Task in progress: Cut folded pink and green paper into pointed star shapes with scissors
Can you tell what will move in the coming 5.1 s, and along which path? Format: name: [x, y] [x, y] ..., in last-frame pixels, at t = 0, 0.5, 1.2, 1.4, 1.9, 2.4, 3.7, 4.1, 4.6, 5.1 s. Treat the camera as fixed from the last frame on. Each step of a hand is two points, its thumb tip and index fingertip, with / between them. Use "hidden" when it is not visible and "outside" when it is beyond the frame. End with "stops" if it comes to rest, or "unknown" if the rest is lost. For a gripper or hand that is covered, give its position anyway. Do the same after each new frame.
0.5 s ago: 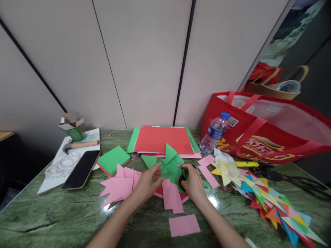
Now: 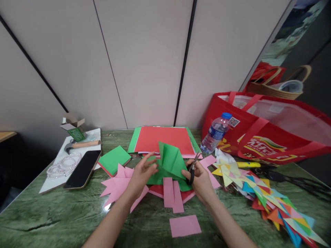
black-handled scissors: [192, 171] [190, 173] [171, 204] [172, 203] [173, 202] stops
folded green paper sheet: [171, 163] [164, 167] [162, 158] [164, 159] [165, 160] [166, 159] [166, 159] [166, 159] [166, 159] [172, 164]
left hand: [157, 164]/[155, 153] [160, 168]/[161, 162] [157, 168]/[153, 154] [160, 171]/[157, 157] [162, 173]/[156, 159] [163, 173]/[157, 159] [163, 174]/[158, 159] [163, 174]/[157, 158] [163, 174]/[157, 158] [168, 178]/[164, 162]
right hand: [181, 170]/[187, 166] [180, 174]/[185, 166] [159, 216]/[160, 201] [161, 213]/[160, 197] [162, 213]/[161, 195] [160, 215]/[160, 196] [158, 214]/[163, 200] [156, 211]/[163, 202] [156, 207]/[163, 203] [158, 210]/[168, 200]

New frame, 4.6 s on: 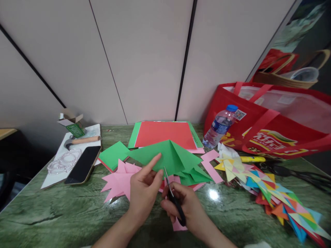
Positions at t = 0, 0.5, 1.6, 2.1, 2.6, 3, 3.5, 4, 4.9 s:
black-handled scissors: [172, 197] [175, 197] [175, 195] [174, 195] [176, 196] [176, 195] [177, 195] [177, 195] [191, 199]
folded green paper sheet: [166, 156] [173, 161] [173, 160] [169, 161] [176, 165] [176, 165] [176, 165] [176, 165] [148, 166]
left hand: [163, 171]/[157, 154] [168, 174]/[164, 158] [168, 175]/[164, 157] [160, 169]/[158, 154] [166, 171]/[165, 157] [165, 172]/[164, 157] [166, 172]/[164, 157] [167, 172]/[165, 156] [147, 164]/[150, 156]
right hand: [156, 204]/[164, 199] [158, 207]/[169, 196] [157, 201]/[166, 195] [158, 209]/[166, 192] [162, 206]/[166, 192] [161, 208]/[168, 194] [160, 205]/[169, 196] [159, 199]/[168, 196] [193, 219]/[171, 195]

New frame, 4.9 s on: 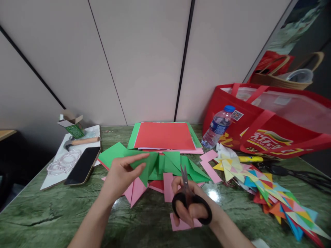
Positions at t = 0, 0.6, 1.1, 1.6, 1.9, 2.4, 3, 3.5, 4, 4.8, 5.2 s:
black-handled scissors: [189, 198] [175, 204] [179, 204] [178, 198] [179, 196] [177, 197] [178, 197] [180, 200] [180, 200] [181, 202] [181, 203]
folded green paper sheet: [147, 166] [159, 170] [166, 168] [168, 168] [169, 167] [168, 167] [170, 168] [172, 169] [173, 169] [175, 170] [176, 170]
left hand: [146, 164]/[149, 156] [158, 170]/[159, 160] [164, 170]/[163, 160] [165, 171]/[166, 161] [166, 170]/[166, 160] [160, 166]/[133, 143] [163, 170]/[162, 180] [164, 173]/[164, 177] [164, 173]/[164, 179] [167, 177]/[166, 186] [167, 178]/[166, 186]
right hand: [191, 217]/[170, 195] [171, 228]/[157, 190] [164, 212]/[161, 196] [162, 205]/[165, 191] [165, 202]/[166, 193] [162, 204]/[164, 194] [162, 205]/[164, 194] [162, 204]/[164, 192] [162, 200]/[164, 194] [160, 204]/[163, 187] [160, 203]/[162, 184]

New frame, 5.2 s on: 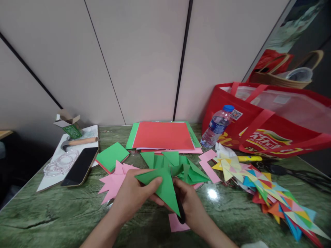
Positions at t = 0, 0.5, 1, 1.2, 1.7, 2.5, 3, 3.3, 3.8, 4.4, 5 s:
black-handled scissors: [179, 205] [179, 204] [191, 177] [190, 173] [188, 175] [187, 177] [169, 201] stops
folded green paper sheet: [175, 171] [175, 170] [162, 202] [162, 202] [165, 205] [168, 167] [149, 152] [152, 154] [157, 157] stops
folded green paper triangle: hidden [161, 184] [120, 190] [119, 187] [115, 185] stops
left hand: [165, 179]/[164, 188] [165, 179]/[166, 185] [124, 184]/[129, 166] [127, 174]/[128, 167] [162, 198]/[162, 192] [166, 174]/[168, 162] [151, 163]/[147, 150] [154, 166]/[148, 153] [159, 170]/[156, 156] stops
right hand: [158, 205]/[160, 185] [161, 193]/[163, 192] [179, 170]/[183, 168] [181, 167]/[186, 162] [178, 168]/[182, 163] [174, 175]/[177, 166] [155, 219]/[160, 199] [154, 221]/[156, 197] [155, 220]/[157, 198] stops

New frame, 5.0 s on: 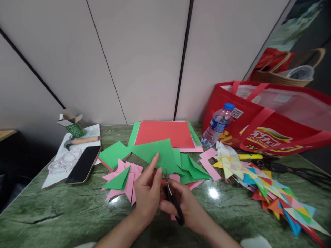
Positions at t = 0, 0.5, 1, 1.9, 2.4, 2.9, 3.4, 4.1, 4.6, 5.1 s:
black-handled scissors: [171, 197] [171, 196] [171, 194] [173, 194] [173, 193] [173, 191] [174, 192] stops
folded green paper sheet: [158, 154] [158, 153] [157, 153] [161, 155] [161, 154] [162, 157] [165, 161] [166, 160] stops
left hand: [162, 168]/[156, 154] [162, 169]/[157, 154] [163, 168]/[157, 154] [167, 172]/[163, 157] [166, 172]/[162, 157] [158, 165]/[154, 150] [161, 168]/[162, 158] [166, 171]/[165, 158] [165, 171]/[165, 158] [168, 174]/[167, 160]
right hand: [159, 213]/[159, 194] [158, 210]/[161, 195] [156, 207]/[162, 196] [159, 200]/[164, 186] [157, 203]/[164, 189] [158, 200]/[165, 190] [159, 205]/[165, 192] [160, 202]/[170, 193] [158, 200]/[171, 194] [160, 199]/[169, 192]

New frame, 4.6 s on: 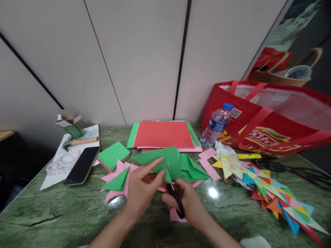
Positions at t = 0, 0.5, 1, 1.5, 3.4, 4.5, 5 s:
black-handled scissors: [174, 191] [174, 192] [176, 192] [177, 192] [180, 196] [192, 170] [182, 174]
folded green paper sheet: [164, 161] [166, 162] [168, 164] [168, 164] [167, 174] [133, 177] [132, 186]
green paper strip: hidden hidden hidden hidden [180, 169] [205, 161] [205, 161]
left hand: [164, 172]/[164, 159] [167, 174]/[166, 161] [169, 177]/[169, 162] [168, 176]/[168, 163] [169, 174]/[171, 162] [135, 181]/[147, 158] [131, 174]/[137, 162]
right hand: [157, 201]/[170, 195] [159, 199]/[168, 193] [160, 199]/[167, 181] [159, 193]/[169, 183] [177, 166]/[160, 182] [182, 165]/[186, 162] [173, 174]/[177, 165]

